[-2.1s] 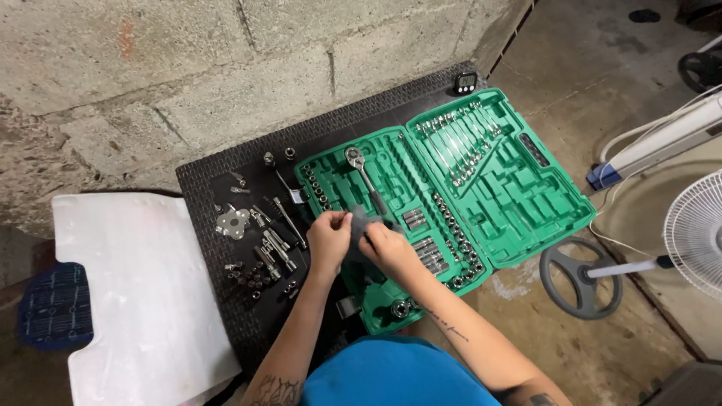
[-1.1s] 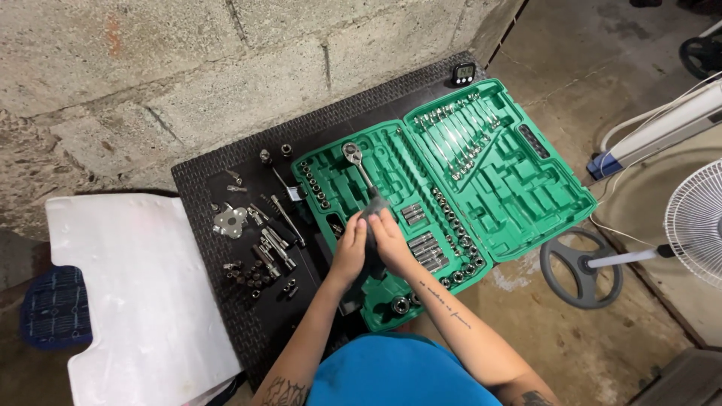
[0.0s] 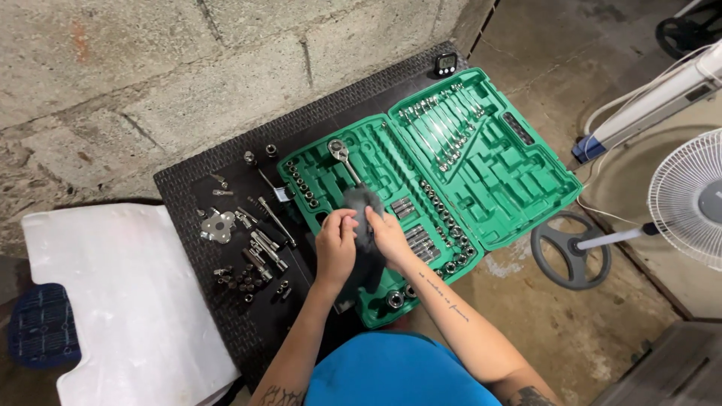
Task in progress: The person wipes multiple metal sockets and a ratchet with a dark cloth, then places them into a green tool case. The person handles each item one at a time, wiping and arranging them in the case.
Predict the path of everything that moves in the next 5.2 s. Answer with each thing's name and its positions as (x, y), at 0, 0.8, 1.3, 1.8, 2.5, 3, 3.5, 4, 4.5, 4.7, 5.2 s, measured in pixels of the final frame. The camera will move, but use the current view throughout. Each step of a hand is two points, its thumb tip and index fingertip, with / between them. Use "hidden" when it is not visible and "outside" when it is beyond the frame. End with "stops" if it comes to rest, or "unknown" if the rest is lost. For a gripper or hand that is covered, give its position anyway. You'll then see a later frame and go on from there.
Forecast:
dark gray cloth: (364, 239) (394, 255) (372, 267) (372, 269) (360, 258) (318, 270) (322, 268) (350, 251) (367, 254) (364, 260) (348, 259)
small chrome socket: hidden (394, 214) (436, 216) (435, 218) hidden hidden hidden hidden hidden hidden hidden
short chrome socket: (282, 286) (282, 286) (282, 286) (282, 286) (282, 286) (282, 286) (280, 275) (333, 229) hidden hidden hidden
left hand: (349, 217)/(353, 215) (398, 219)/(391, 213) (437, 217)/(439, 211) (434, 224)/(438, 210) (328, 227)/(328, 222) (269, 296)/(263, 289) (280, 277)/(277, 272) (327, 234)/(325, 222) (361, 235)/(361, 229) (358, 237)/(361, 235) (356, 247)/(355, 249)
right hand: (369, 208)/(356, 215) (408, 239)/(400, 233) (420, 261)/(414, 251) (417, 264)/(410, 257) (366, 241)/(357, 242) (308, 249)/(304, 254) (318, 250)/(311, 253) (372, 221)/(364, 211) (369, 237)/(373, 230) (366, 240)/(371, 236) (360, 241)/(363, 239)

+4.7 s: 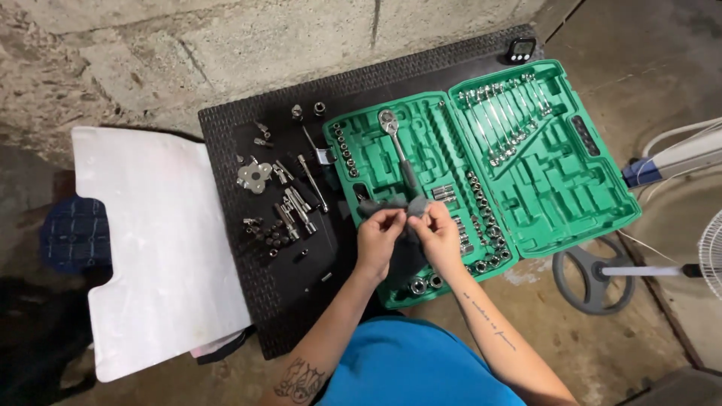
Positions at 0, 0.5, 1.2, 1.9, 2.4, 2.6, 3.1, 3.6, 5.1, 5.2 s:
dark gray cloth: (404, 239) (384, 234) (395, 233) (410, 235) (412, 250) (399, 251) (382, 223) (377, 219) (387, 219) (384, 221)
short chrome socket: hidden hidden hidden (412, 210) (417, 217) (406, 214) (338, 135) (340, 129) stops
left hand: (402, 215)/(405, 213) (394, 225)/(391, 226) (389, 202)/(386, 202) (419, 215)/(416, 213) (419, 221)/(418, 211) (405, 215)/(410, 205) (345, 137)/(342, 128) (346, 132)/(342, 123) (302, 145)/(306, 144) (294, 162)/(298, 159)
right hand: (410, 219)/(416, 216) (401, 220)/(404, 218) (400, 198)/(396, 200) (425, 201)/(414, 201) (427, 213)/(413, 217) (409, 211)/(399, 223) (377, 170)/(378, 182) (369, 174)/(368, 185) (402, 183)/(393, 185) (395, 185)/(385, 188)

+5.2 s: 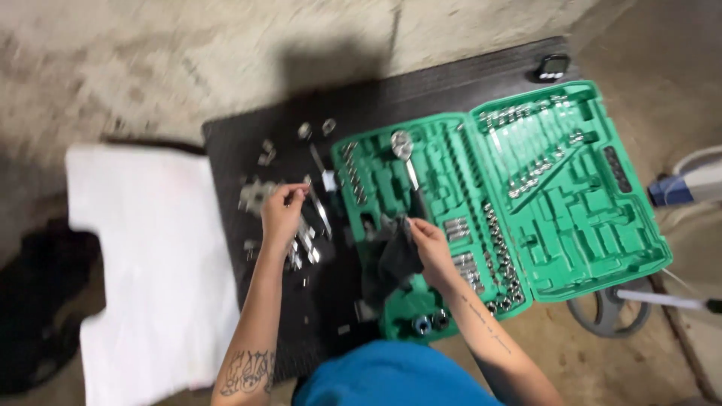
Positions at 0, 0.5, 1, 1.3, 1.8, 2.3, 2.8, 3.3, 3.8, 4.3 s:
dark gray cloth: (393, 259) (375, 259) (374, 271) (380, 275) (391, 280) (397, 290) (401, 294) (405, 293) (406, 286) (407, 283)
slim chrome socket: (344, 329) (344, 329) (337, 323) (353, 301) (389, 280) hidden hidden hidden (430, 251) (478, 193)
left hand: (301, 188)/(307, 184) (327, 306)/(322, 294) (342, 322)/(338, 314) (356, 303)/(352, 295) (379, 280)/(388, 270) (396, 290)/(405, 279) (411, 290)/(418, 269) (418, 283)/(424, 272) (428, 246)/(435, 238) (441, 194)/(440, 182)
right hand: (409, 221)/(398, 223) (368, 268)/(365, 279) (380, 271)/(371, 277) (390, 265)/(379, 267) (397, 279)/(393, 267) (410, 290)/(404, 278) (423, 286)/(417, 275) (429, 278)/(427, 279) (449, 265)/(453, 246) (477, 194)/(478, 187)

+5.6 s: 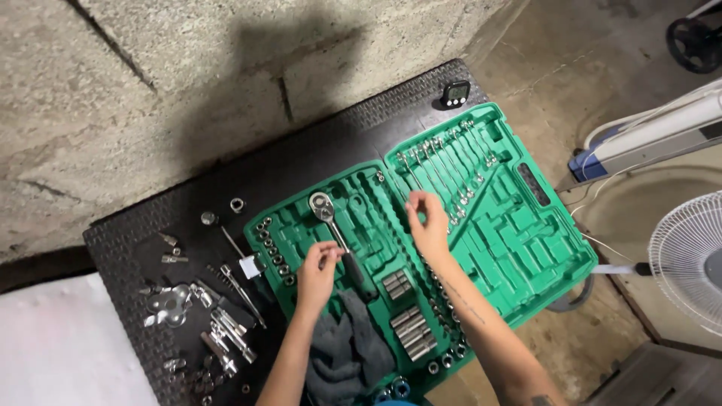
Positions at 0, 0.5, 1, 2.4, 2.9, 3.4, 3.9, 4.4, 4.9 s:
dark gray cloth: (347, 347) (357, 339) (312, 359) (321, 361) (338, 344) (346, 338) (351, 330) (346, 333) (326, 324)
small metal socket: (245, 389) (245, 389) (245, 389) (292, 381) (324, 363) (321, 342) (339, 343) (329, 320) (349, 307)
left hand: (334, 251)/(335, 246) (335, 335)/(333, 326) (295, 395)/(278, 385) (294, 392)/(289, 387) (336, 376)/(325, 370) (332, 353)/(316, 349) (339, 352)/(348, 346) (327, 332)/(330, 320) (350, 346)/(345, 314)
right hand: (409, 205)/(413, 202) (340, 313)/(337, 297) (293, 365)/(294, 362) (308, 363)/(302, 354) (334, 355)/(323, 347) (352, 361)/(342, 343) (352, 360)/(347, 348) (372, 342)/(348, 330) (349, 331)/(349, 325)

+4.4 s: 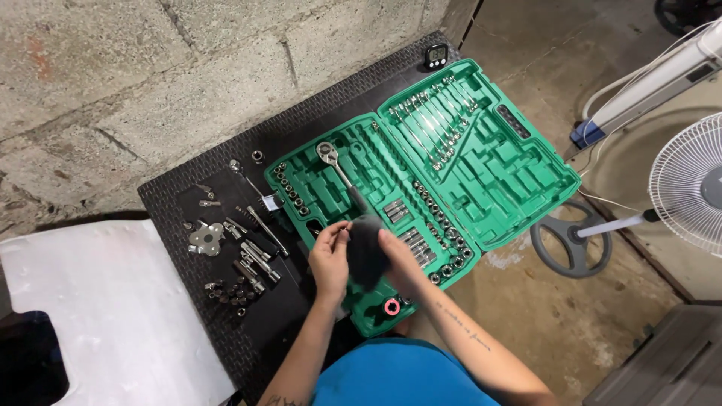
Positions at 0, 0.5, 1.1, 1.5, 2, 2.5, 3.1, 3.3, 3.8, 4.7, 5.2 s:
dark gray cloth: (365, 250) (349, 245) (364, 241) (378, 230) (378, 226) (374, 228) (374, 229) (374, 230) (373, 231) (377, 231) (378, 229)
small metal socket: (347, 227) (365, 218) (383, 208) (378, 145) (378, 132) (379, 129) (380, 140) (381, 138) (387, 142) (389, 146) (395, 150)
left hand: (347, 230)/(348, 221) (367, 238)/(360, 216) (380, 213)/(375, 204) (381, 148)/(376, 140) (378, 135)/(374, 129) (379, 134)/(379, 131) (378, 145)/(378, 143) (381, 141)/(380, 139) (382, 141)/(383, 140) (384, 150)/(387, 146) (389, 152)/(391, 149)
right hand: (385, 235)/(365, 232) (366, 236)/(366, 231) (393, 214)/(395, 218) (400, 196)/(399, 196) (391, 197)/(390, 197) stops

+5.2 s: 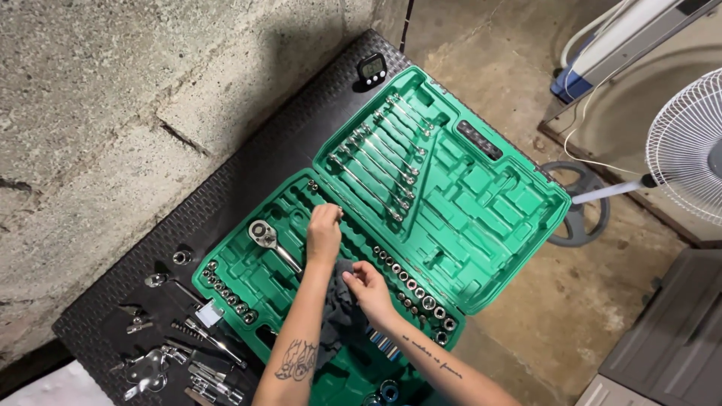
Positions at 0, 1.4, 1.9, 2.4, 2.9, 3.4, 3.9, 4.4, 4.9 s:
dark gray cloth: (338, 311) outside outside outside (272, 404) (310, 382) (304, 405) (319, 398) (344, 350)
chrome socket: hidden outside outside outside outside outside outside outside (320, 380)
left hand: (334, 216)/(335, 212) (234, 405)/(240, 405) outside outside (230, 399)/(228, 374) (286, 380)/(285, 359) (300, 367)/(267, 337) (323, 378)/(292, 350) (337, 348)/(327, 334)
right hand: (345, 275)/(347, 272) outside (250, 399)/(249, 397) (251, 395)/(245, 378) (277, 398)/(262, 378) (308, 371)/(295, 353) outside/(293, 400) (329, 382)/(321, 387) (351, 330)/(338, 324)

